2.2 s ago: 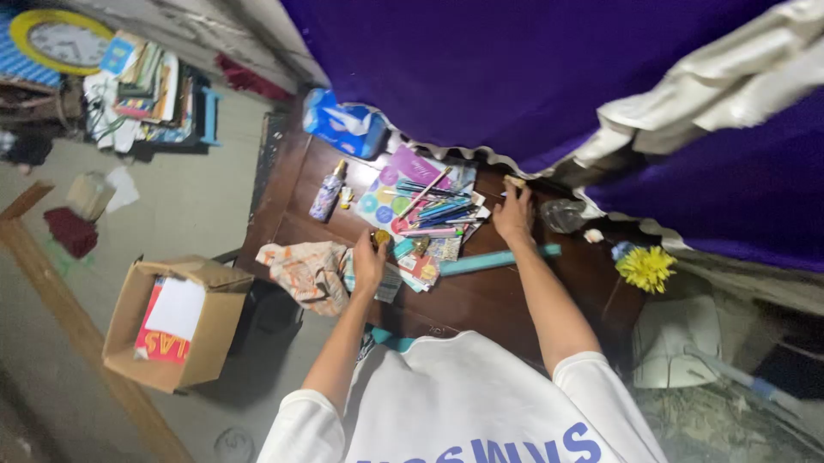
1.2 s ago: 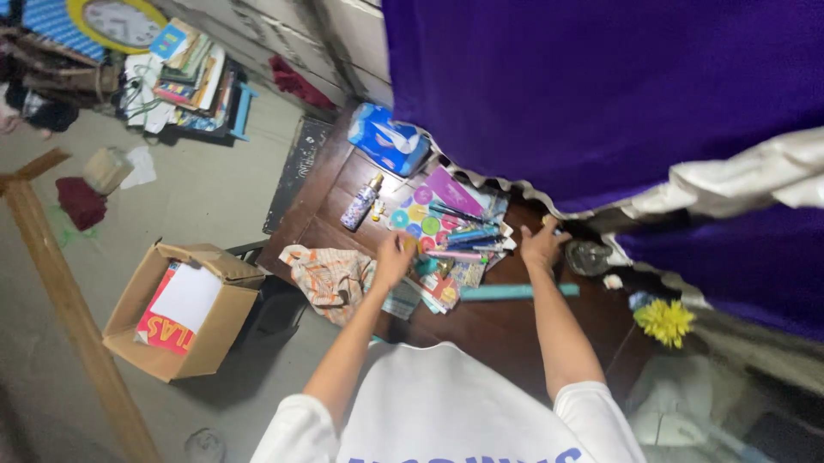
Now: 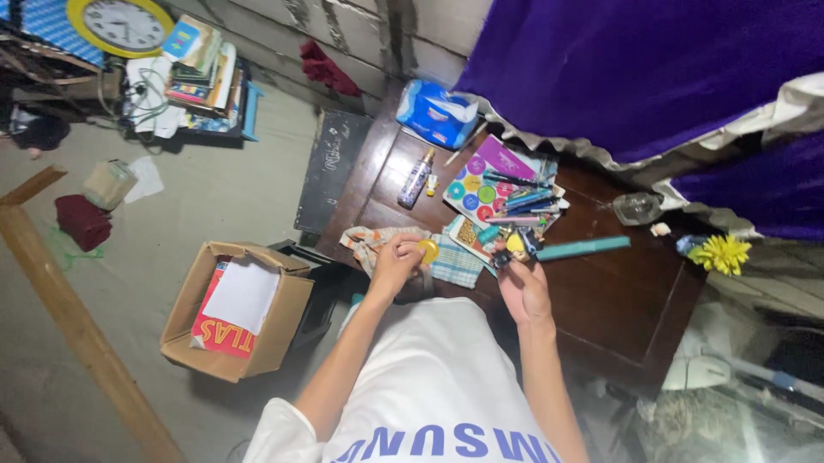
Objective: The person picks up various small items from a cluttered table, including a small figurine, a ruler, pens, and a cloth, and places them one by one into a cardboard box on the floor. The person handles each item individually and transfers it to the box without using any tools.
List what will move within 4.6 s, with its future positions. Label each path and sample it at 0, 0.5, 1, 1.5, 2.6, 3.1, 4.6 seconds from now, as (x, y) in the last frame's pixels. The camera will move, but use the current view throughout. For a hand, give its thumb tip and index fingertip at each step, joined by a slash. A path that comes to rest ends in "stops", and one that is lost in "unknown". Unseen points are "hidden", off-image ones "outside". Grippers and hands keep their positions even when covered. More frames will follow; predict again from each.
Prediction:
small figurine with black hat and yellow hair: (515, 246) (512, 259) (505, 263) (516, 263) (510, 252) (511, 256) (490, 244)
round yellow figurine base: (426, 252) (437, 254) (427, 255) (431, 245) (426, 232) (436, 238) (415, 233)
left hand: (422, 252)/(421, 241) (430, 258)/(426, 253) (420, 250)/(424, 239) (416, 243)/(429, 229) (425, 248)/(425, 235) (425, 237)/(429, 233) (401, 225)/(417, 212)
right hand: (514, 262)/(513, 239) (510, 271)/(519, 231) (507, 273)/(507, 230) (549, 266)/(503, 245) (514, 273)/(527, 234) (510, 277)/(534, 244) (496, 264)/(503, 224)

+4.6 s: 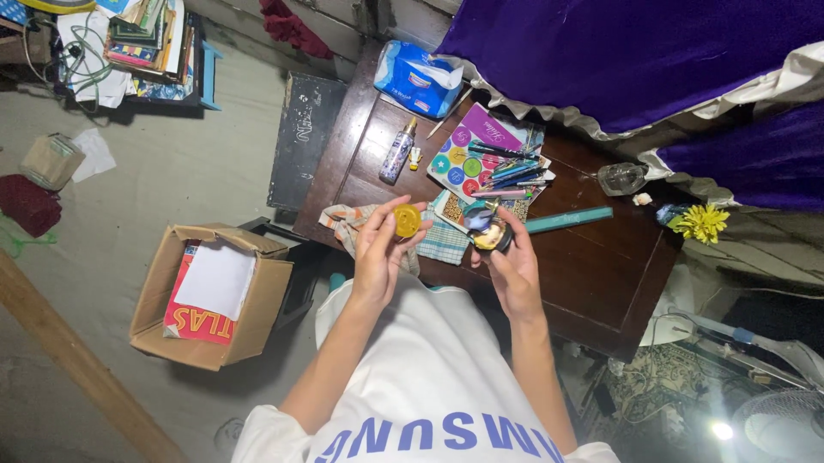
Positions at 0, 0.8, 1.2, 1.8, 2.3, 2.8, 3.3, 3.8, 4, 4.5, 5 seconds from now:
small figurine with black hat and yellow hair: (487, 230) (470, 241) (473, 241) (471, 238) (471, 237) (472, 241) (462, 255) (446, 259) (446, 265) (471, 272) (465, 266)
round yellow figurine base: (406, 221) (437, 231) (436, 228) (435, 222) (440, 217) (444, 220) (434, 224) (434, 221) (438, 225) (459, 236) (450, 242)
left hand: (391, 215)/(407, 198) (435, 251)/(437, 227) (424, 239)/(429, 216) (423, 234)/(429, 216) (431, 235)/(431, 214) (435, 241)/(435, 217) (426, 235)/(427, 218) (418, 228)/(422, 214) (424, 231)/(427, 221) (442, 267)/(447, 234) (446, 280)/(442, 234)
right hand: (495, 253)/(499, 208) (470, 270)/(491, 225) (473, 269)/(495, 225) (469, 266)/(493, 224) (462, 266)/(489, 228) (463, 267)/(489, 229) (448, 281)/(475, 242) (467, 296)/(482, 224) (464, 302)/(466, 230) (473, 307)/(478, 239) (477, 298)/(479, 242)

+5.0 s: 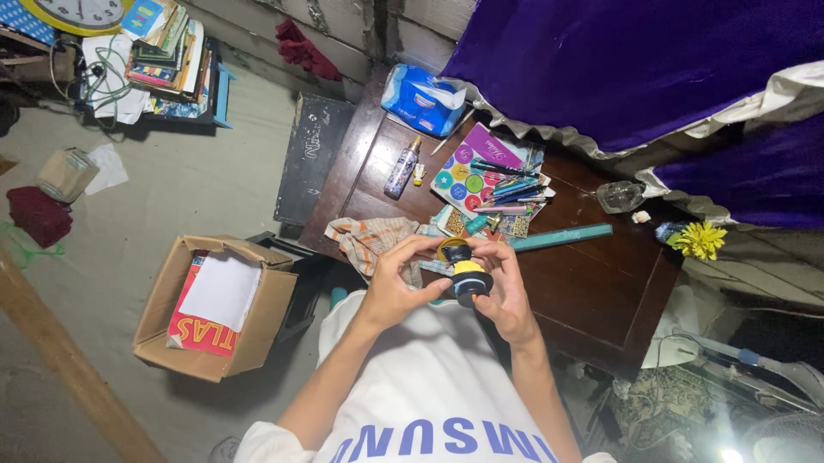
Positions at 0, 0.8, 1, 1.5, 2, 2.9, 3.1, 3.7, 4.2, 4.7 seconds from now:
small figurine with black hat and yellow hair: (466, 271) (478, 289) (473, 296) (414, 351) (309, 393) (164, 399) (150, 376) (247, 299) stops
round yellow figurine base: (452, 248) (464, 269) (457, 277) (391, 351) (330, 421) (181, 419) (162, 400) (240, 316) stops
left hand: (448, 284)/(444, 240) (463, 299)/(463, 263) (454, 306)/(455, 275) (391, 379)/(401, 361) outside/(290, 446) outside/(98, 449) (112, 435)/(95, 423) (215, 320)/(216, 313) (209, 331)/(210, 321) (210, 375)/(221, 361)
right hand: (478, 302)/(480, 249) (491, 313)/(491, 274) (499, 328)/(490, 277) (419, 399)/(406, 372) (303, 441)/(293, 428) (131, 440)/(119, 404) (113, 411)/(99, 383) (222, 308)/(237, 289) (219, 308)/(228, 291) (337, 365)/(345, 346)

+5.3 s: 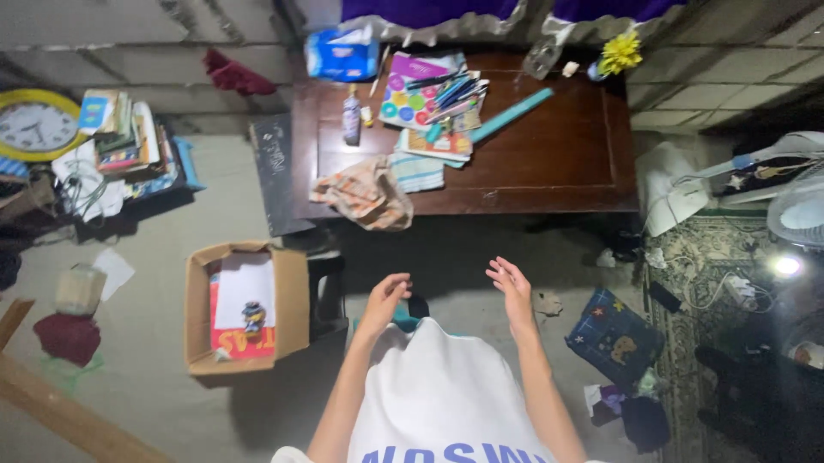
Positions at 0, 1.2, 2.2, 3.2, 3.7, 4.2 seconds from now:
small round gold ornament: hidden (455, 134) (471, 132) (460, 220) (359, 276) (271, 328)
left hand: (402, 281)/(407, 273) (436, 118)/(438, 103) (468, 101)/(467, 96) (458, 211)/(458, 204) (333, 291)/(331, 282) (232, 352)/(228, 346)
right hand: (503, 268)/(497, 258) (453, 115)/(466, 110) (487, 106)/(480, 103) (478, 206)/(469, 203) (352, 274)/(344, 272) (238, 333)/(234, 334)

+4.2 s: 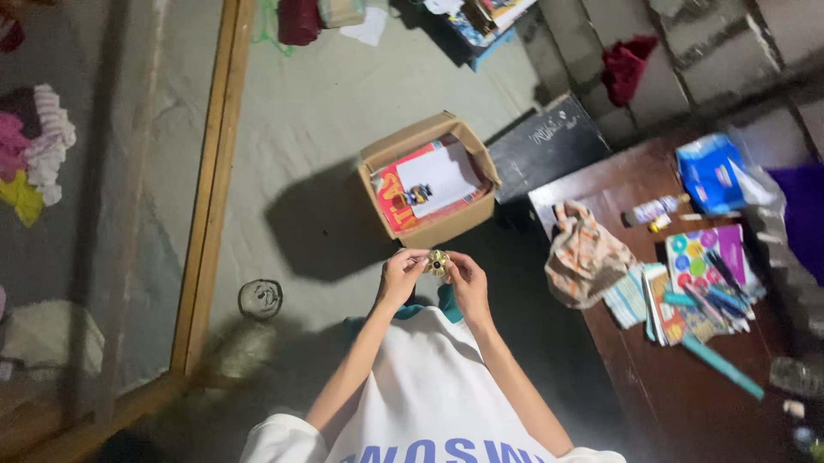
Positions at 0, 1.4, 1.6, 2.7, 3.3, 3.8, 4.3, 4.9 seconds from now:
small round gold ornament: (436, 264) (414, 187) stops
teal folding ruler: (678, 300) (678, 300) (678, 300) (678, 300) (678, 300) (678, 300) (678, 300) (675, 330)
left hand: (426, 262)/(428, 254) (395, 220)/(391, 212) (404, 224)/(395, 209) (564, 329)/(576, 295) (669, 387)/(682, 355) (712, 353)/(729, 331) (719, 344)/(747, 333) (704, 332)/(705, 322)
right hand: (448, 262)/(443, 256) (444, 206)/(438, 198) (479, 215)/(475, 204) (611, 377)/(641, 370) (704, 440)/(728, 437) (723, 409)/(732, 410) (746, 382)/(747, 381) (742, 396)/(742, 391)

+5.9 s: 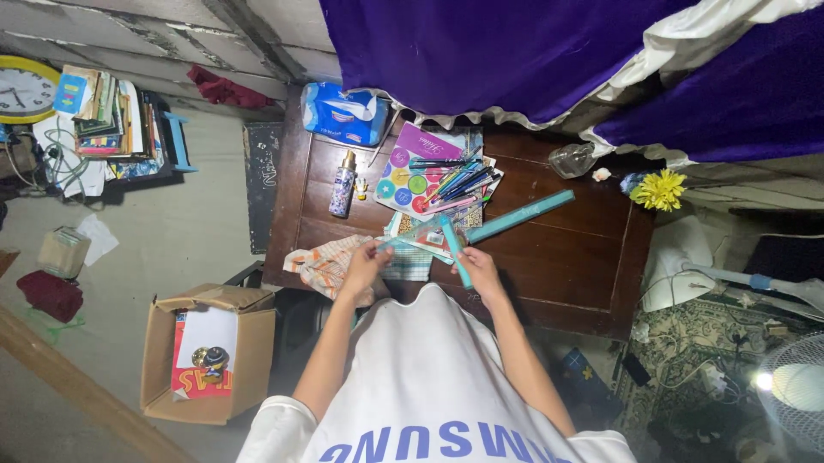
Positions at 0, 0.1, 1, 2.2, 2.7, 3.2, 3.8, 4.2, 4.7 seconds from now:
teal folding ruler: (448, 235) (449, 236) (461, 221) (463, 229) (444, 238) (462, 237) (458, 247) (408, 258) (339, 304)
left hand: (391, 250)/(393, 249) (384, 245)/(386, 245) (385, 243)/(386, 236) (380, 237)/(382, 233) (370, 228)/(372, 222) (419, 257)/(420, 255) (419, 261)/(422, 258) (361, 273)/(365, 266) (275, 351)/(278, 342)
right hand: (457, 254)/(452, 257) (464, 255)/(460, 258) (480, 246)/(470, 247) (494, 255)/(489, 250) (489, 262)/(485, 257) (464, 253)/(466, 248) (473, 250)/(469, 246) (444, 259)/(439, 255) (351, 308)/(346, 303)

